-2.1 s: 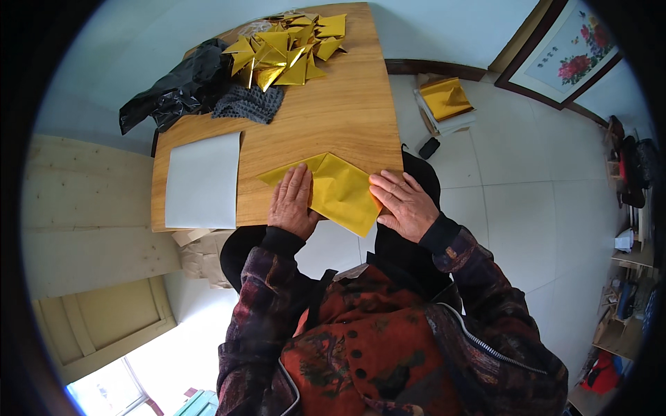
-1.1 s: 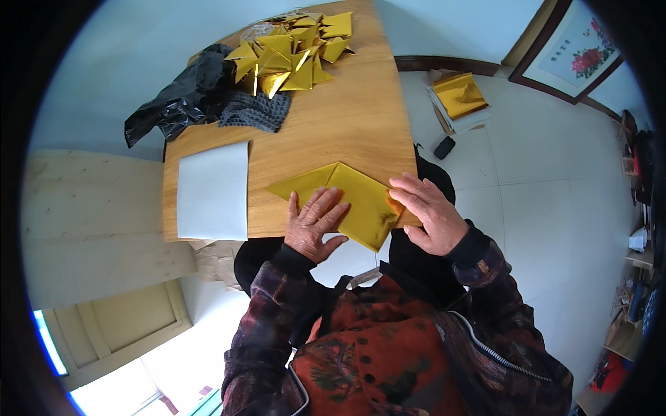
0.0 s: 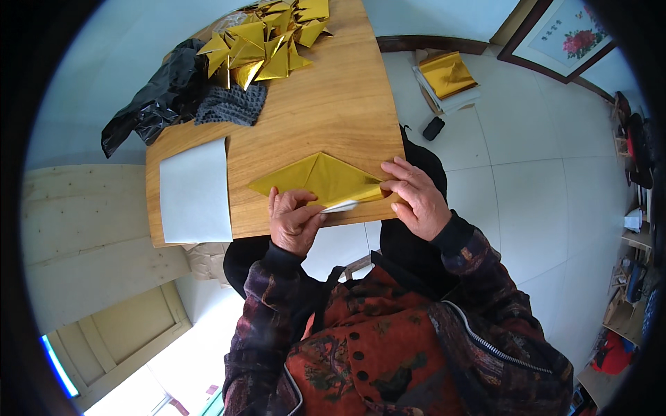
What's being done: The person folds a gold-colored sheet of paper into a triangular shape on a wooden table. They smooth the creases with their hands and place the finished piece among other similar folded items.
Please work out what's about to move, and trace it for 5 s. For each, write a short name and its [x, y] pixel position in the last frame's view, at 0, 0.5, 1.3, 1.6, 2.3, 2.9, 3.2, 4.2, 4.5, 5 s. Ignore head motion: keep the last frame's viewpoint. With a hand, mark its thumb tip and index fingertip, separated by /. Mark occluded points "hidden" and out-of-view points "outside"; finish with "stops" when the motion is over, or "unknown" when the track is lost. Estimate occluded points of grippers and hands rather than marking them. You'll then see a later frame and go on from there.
right hand: [395, 205]/[386, 188] [388, 191]/[395, 187] [386, 185]/[392, 182] [390, 187]/[396, 186] [390, 188]/[400, 190] [386, 191]/[393, 185] [348, 235]/[340, 203] [348, 244]/[337, 209] [350, 236]/[339, 209] [351, 231]/[340, 206]

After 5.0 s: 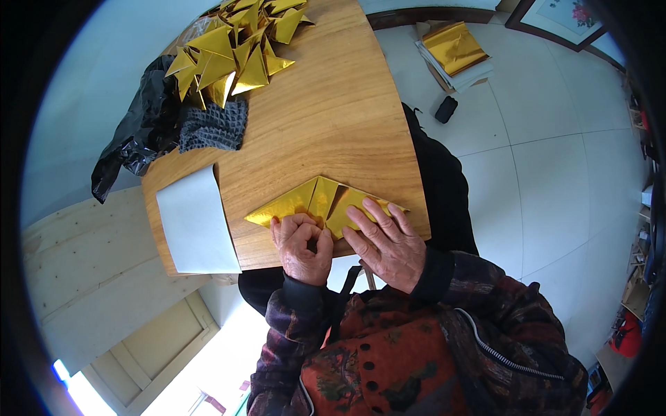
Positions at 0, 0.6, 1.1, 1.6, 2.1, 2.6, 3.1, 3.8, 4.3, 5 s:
gold foil paper sheet: [326, 204] [326, 204] [326, 204] [326, 197] [332, 192] [327, 188] [324, 194] [326, 192] [317, 195] [327, 199]
left hand: [325, 232]/[321, 239] [325, 232]/[320, 238] [319, 230]/[317, 226] [345, 266]/[339, 217] [336, 250]/[340, 211] [341, 243]/[345, 205] [325, 237]/[326, 203] [321, 216]/[311, 195] [318, 214]/[300, 187] [318, 220]/[298, 190]
right hand: [364, 253]/[349, 230] [363, 251]/[351, 227] [361, 249]/[348, 226] [363, 242]/[346, 221] [415, 229]/[398, 199] [359, 245]/[344, 213] [346, 213]/[331, 183] [328, 224]/[330, 175] [321, 229]/[322, 179] [395, 199]/[399, 157]

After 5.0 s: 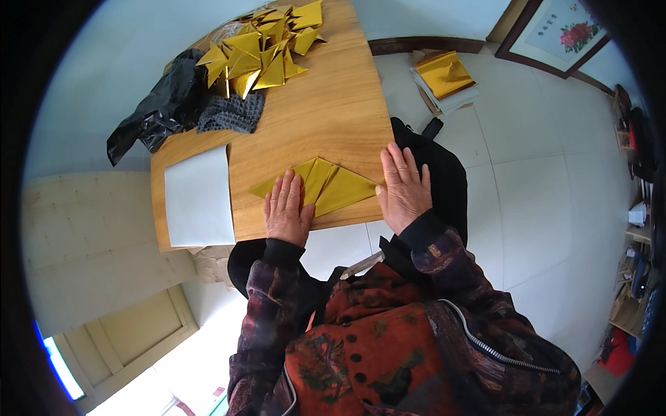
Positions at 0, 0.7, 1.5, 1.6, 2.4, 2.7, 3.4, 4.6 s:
left hand: [310, 206]/[296, 176] [319, 205]/[303, 176] [318, 202]/[303, 173] [319, 200]/[304, 171] [317, 195]/[301, 168] [318, 196]/[303, 167] [298, 179]/[291, 166] [307, 223]/[313, 211]
right hand: [378, 190]/[384, 152] [344, 226]/[338, 185] [360, 200]/[363, 160] [356, 196]/[358, 157] [335, 196]/[336, 156] [384, 182]/[390, 146] [352, 184]/[349, 151] [359, 231]/[342, 197]

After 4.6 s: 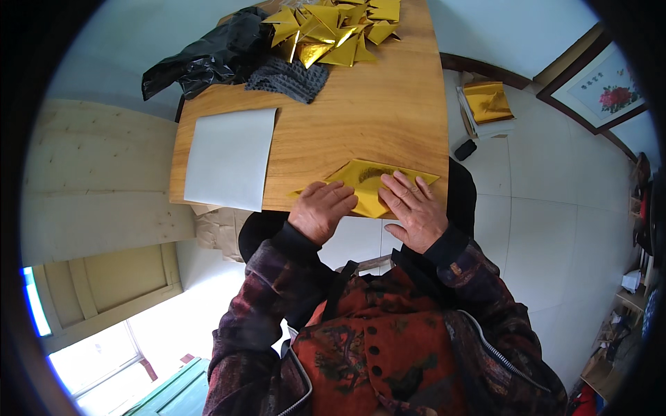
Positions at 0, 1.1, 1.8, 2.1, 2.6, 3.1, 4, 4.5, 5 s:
left hand: [342, 208]/[352, 197] [348, 173]/[353, 163] stops

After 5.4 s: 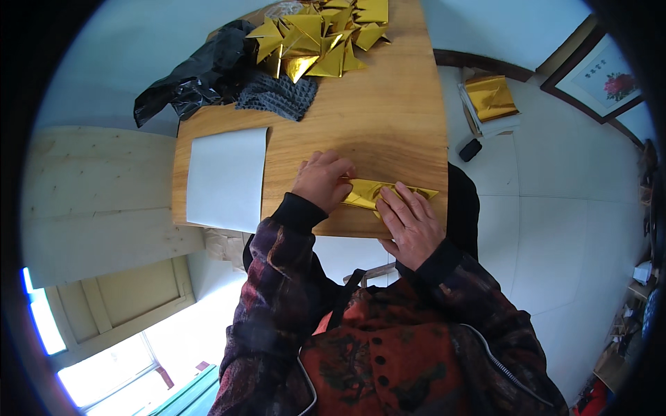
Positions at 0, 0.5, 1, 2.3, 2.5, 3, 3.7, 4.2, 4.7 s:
gold foil paper sheet: [367, 194] [370, 189] [371, 191] [366, 206] [368, 205] [368, 209] [367, 208] [367, 206] [372, 201]
left hand: [346, 186]/[348, 177] [359, 197]/[360, 185] [353, 200]/[355, 185] [389, 246]/[363, 201] [388, 244]/[363, 203] [386, 247]/[361, 209] [386, 246]/[366, 206] [387, 243]/[367, 204] [387, 237]/[371, 193]
right hand: [387, 240]/[380, 203] [387, 231]/[381, 198] [387, 232]/[380, 200] [390, 234]/[383, 211] [390, 236]/[383, 213] [390, 238]/[381, 216] [390, 237]/[381, 212] [389, 238]/[382, 210] [401, 236]/[386, 205]

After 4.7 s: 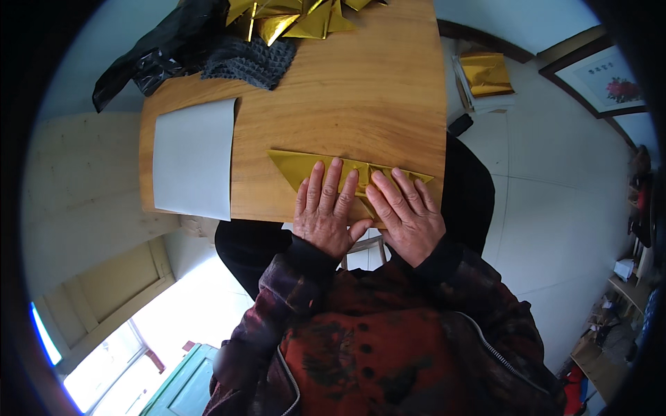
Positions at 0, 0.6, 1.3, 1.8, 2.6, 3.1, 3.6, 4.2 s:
gold foil paper sheet: [356, 182] [358, 170] [353, 162] [354, 161] [353, 160] [345, 165] [351, 173] [350, 176]
left hand: [372, 221]/[355, 172] [373, 216]/[378, 174] [376, 212]/[373, 167] [372, 184]/[347, 139] [361, 188]/[342, 151] [345, 179]/[350, 150] [345, 190]/[355, 155] [341, 198]/[356, 159]
right hand: [387, 220]/[373, 187] [381, 230]/[380, 179] [368, 210]/[364, 159] [372, 213]/[365, 162] [366, 209]/[363, 159] [371, 241]/[365, 202] [375, 218]/[359, 204] [373, 225]/[360, 210]

